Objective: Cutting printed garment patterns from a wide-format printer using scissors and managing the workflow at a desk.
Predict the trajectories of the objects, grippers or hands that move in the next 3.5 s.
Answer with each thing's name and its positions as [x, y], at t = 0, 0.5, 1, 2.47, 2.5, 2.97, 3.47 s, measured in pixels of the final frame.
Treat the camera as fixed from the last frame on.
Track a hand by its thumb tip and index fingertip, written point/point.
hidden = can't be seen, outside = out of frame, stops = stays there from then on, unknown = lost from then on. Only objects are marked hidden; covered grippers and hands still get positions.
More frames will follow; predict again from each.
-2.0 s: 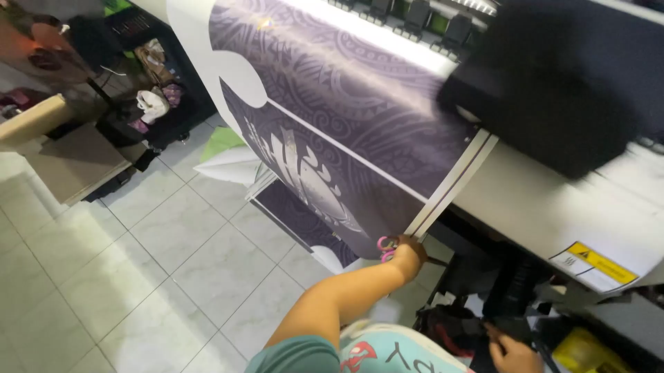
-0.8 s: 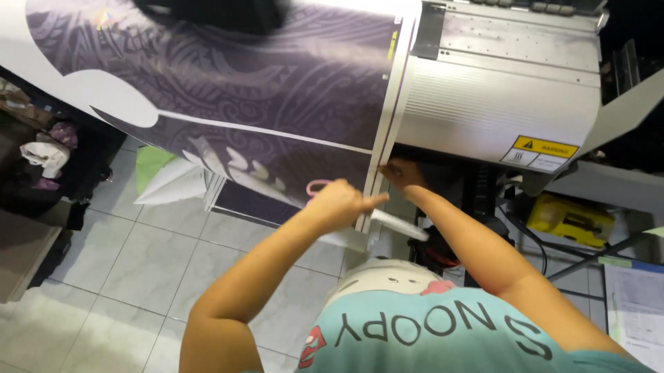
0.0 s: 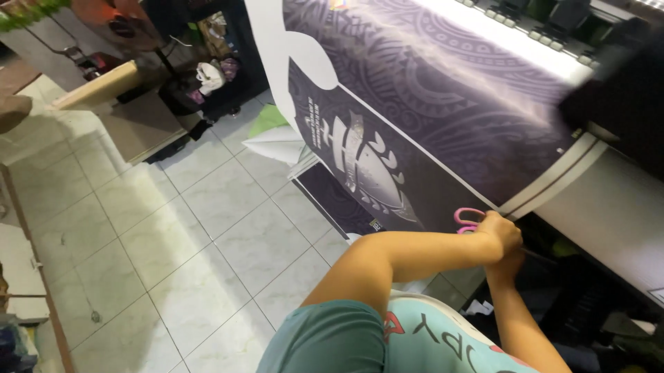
pink-handled scissors: [479, 222] [492, 239] [486, 251] [449, 235] [450, 236] [442, 238] [456, 243]
purple printed garment pattern sheet: [410, 130] [410, 125] [394, 125] [474, 139] [472, 141] [403, 119] [372, 140]
left hand: [510, 239]/[504, 242] [507, 244]/[502, 249] [492, 258]/[490, 263] [473, 239]/[470, 240] [474, 239]/[471, 240] [459, 242]/[459, 246] [464, 244]/[463, 248]
right hand: [434, 225]/[443, 209] [468, 261]/[485, 252] outside [532, 372]/outside [531, 371]/outside outside [544, 316]/[534, 307]

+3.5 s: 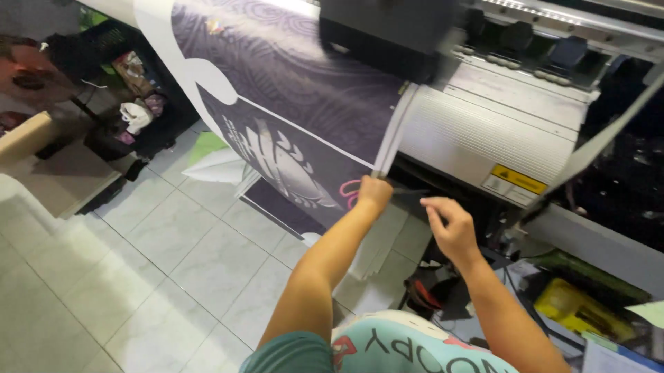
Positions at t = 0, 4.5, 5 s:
pink-handled scissors: [378, 192] [159, 60] [160, 63]
purple printed garment pattern sheet: [285, 119] [294, 104] [309, 106]
left hand: [383, 191]/[384, 195] [168, 59]/[169, 62] [168, 60]/[170, 63]

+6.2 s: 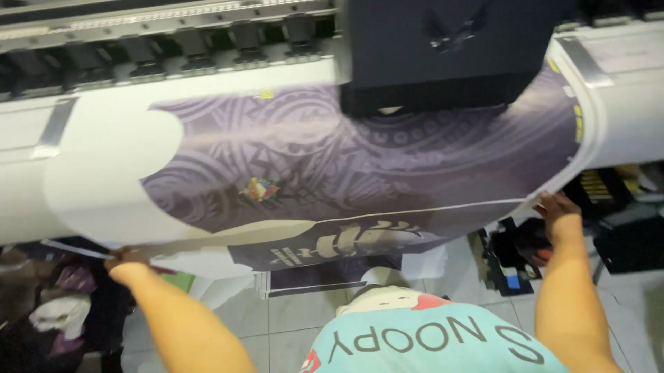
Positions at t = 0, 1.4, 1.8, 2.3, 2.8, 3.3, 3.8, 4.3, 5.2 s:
pink-handled scissors: [108, 256] [95, 236] [99, 239] [100, 240] [105, 241] [104, 241] [108, 244] stops
purple printed garment pattern sheet: [332, 176] [345, 158] [344, 157] [349, 162] [350, 161] stops
left hand: [118, 242]/[110, 240] [107, 227]/[100, 223] [109, 229]/[106, 228] [110, 230]/[106, 229] [111, 232]/[107, 229] [113, 232]/[110, 229] [118, 234]/[116, 236] stops
right hand: [543, 191]/[544, 190] [557, 167]/[558, 168] [553, 167]/[555, 171] [556, 167]/[556, 168] [553, 169]/[553, 170] [553, 170]/[553, 170] [551, 173]/[553, 175] stops

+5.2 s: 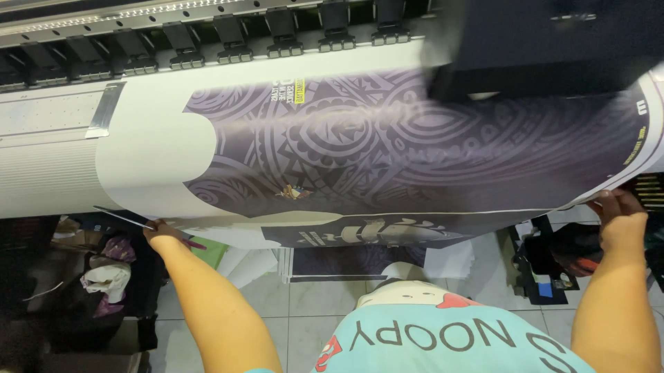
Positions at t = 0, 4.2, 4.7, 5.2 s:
pink-handled scissors: [148, 227] outside outside outside
purple printed garment pattern sheet: [384, 164] hidden hidden [419, 247]
left hand: [156, 220]/[155, 221] outside outside outside

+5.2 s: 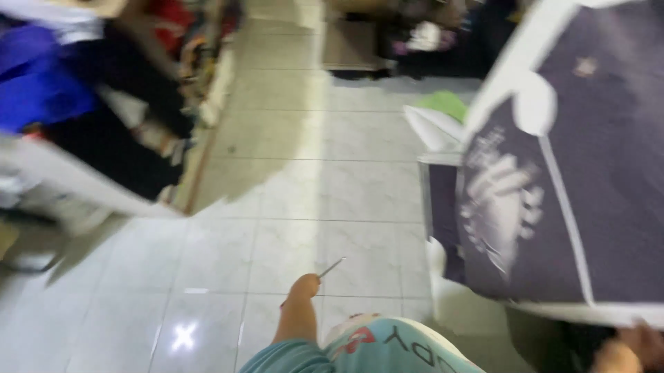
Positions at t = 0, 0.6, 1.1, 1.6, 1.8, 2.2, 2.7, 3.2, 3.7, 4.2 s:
pink-handled scissors: [317, 278] [415, 269] [409, 292] [421, 277] [426, 278] [509, 296] [588, 362] outside outside outside
purple printed garment pattern sheet: [571, 166] [648, 193] outside outside outside outside outside [644, 179] [627, 171] [627, 174]
left hand: [321, 280]/[321, 280] [408, 272]/[416, 276] [399, 292]/[406, 297] [408, 276]/[418, 282] [420, 277]/[427, 282] [525, 287]/[530, 280] [605, 369]/[594, 363] [644, 365]/[653, 359] [610, 307]/[656, 319] [594, 320]/[614, 324]
right hand: [635, 319]/[642, 313] [634, 325]/[633, 328] [635, 320]/[629, 326] [636, 320]/[629, 326] [632, 319]/[626, 325] [541, 327]/[541, 319] outside outside outside outside

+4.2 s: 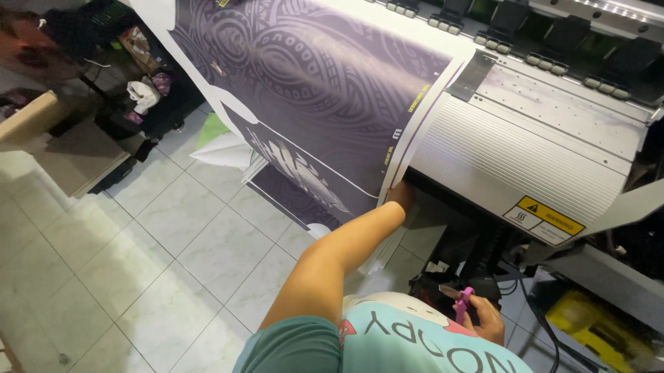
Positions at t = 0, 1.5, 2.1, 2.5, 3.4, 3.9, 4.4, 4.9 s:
purple printed garment pattern sheet: [301, 109] [306, 112] [307, 115] [322, 142] [343, 155] [341, 157] [333, 138] [317, 126]
left hand: [392, 198]/[401, 189] [387, 200]/[396, 196] [388, 202]/[396, 197] [388, 194]/[394, 185] [388, 193]/[400, 187] [386, 192]/[389, 187] [382, 191]/[394, 178] [379, 197]/[387, 184]

